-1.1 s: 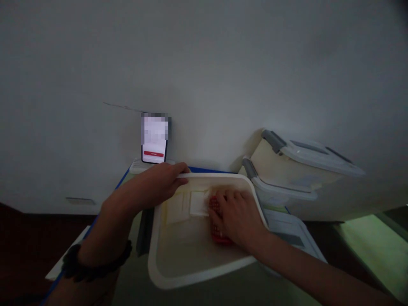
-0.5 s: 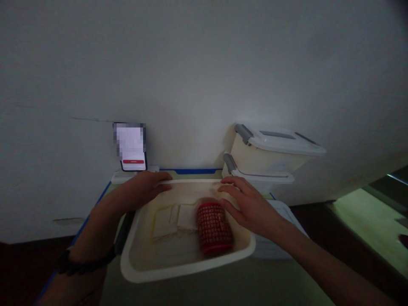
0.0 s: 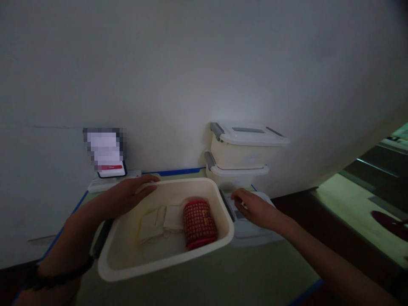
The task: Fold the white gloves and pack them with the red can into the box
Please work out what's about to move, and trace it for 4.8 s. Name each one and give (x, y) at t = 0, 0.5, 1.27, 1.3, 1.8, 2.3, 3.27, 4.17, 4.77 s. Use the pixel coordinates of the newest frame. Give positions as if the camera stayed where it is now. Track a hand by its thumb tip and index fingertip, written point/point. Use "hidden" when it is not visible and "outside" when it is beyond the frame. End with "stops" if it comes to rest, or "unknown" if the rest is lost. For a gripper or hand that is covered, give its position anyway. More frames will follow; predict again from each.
cream plastic storage box: (169, 227) (166, 233) (166, 233) (166, 233) (166, 233) (166, 233) (166, 233) (166, 233) (173, 261)
white lid with grey handle: (254, 221) (257, 221) (273, 210) (270, 210) (183, 200) (172, 162) (178, 179) (169, 234) (173, 240)
left hand: (157, 186)/(161, 185) (149, 181)/(149, 181) (149, 193)/(154, 185) (150, 194)/(154, 182) (132, 192)/(145, 183) (136, 176)/(140, 178) unknown
right hand: (239, 206)/(233, 203) (253, 218)/(241, 212) (272, 202)/(264, 196) (271, 202)/(261, 195) (203, 190)/(190, 179) (210, 172)/(204, 167) (224, 180)/(210, 181) (213, 274)/(193, 227) (223, 236)/(210, 210)

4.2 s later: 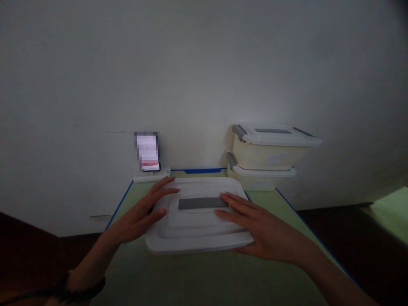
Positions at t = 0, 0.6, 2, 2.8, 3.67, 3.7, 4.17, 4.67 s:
cream plastic storage box: (200, 229) (203, 231) (199, 230) (202, 223) (190, 227) (190, 227) (193, 227) (194, 226)
white lid with grey handle: (200, 212) (203, 216) (200, 219) (202, 209) (189, 217) (190, 216) (192, 216) (194, 214)
left hand: (165, 208)/(177, 192) (143, 200)/(154, 190) (159, 209)/(153, 191) (157, 181)/(173, 176) (189, 211)/(183, 205) (190, 212)/(183, 205) (199, 210)/(185, 205) (206, 205)/(191, 206)
right hand: (236, 254)/(218, 213) (246, 223)/(233, 200) (187, 224)/(186, 194) (251, 188)/(239, 188) (231, 182)/(215, 187) (231, 182)/(215, 187) (238, 176)/(221, 177) (220, 184)/(217, 176)

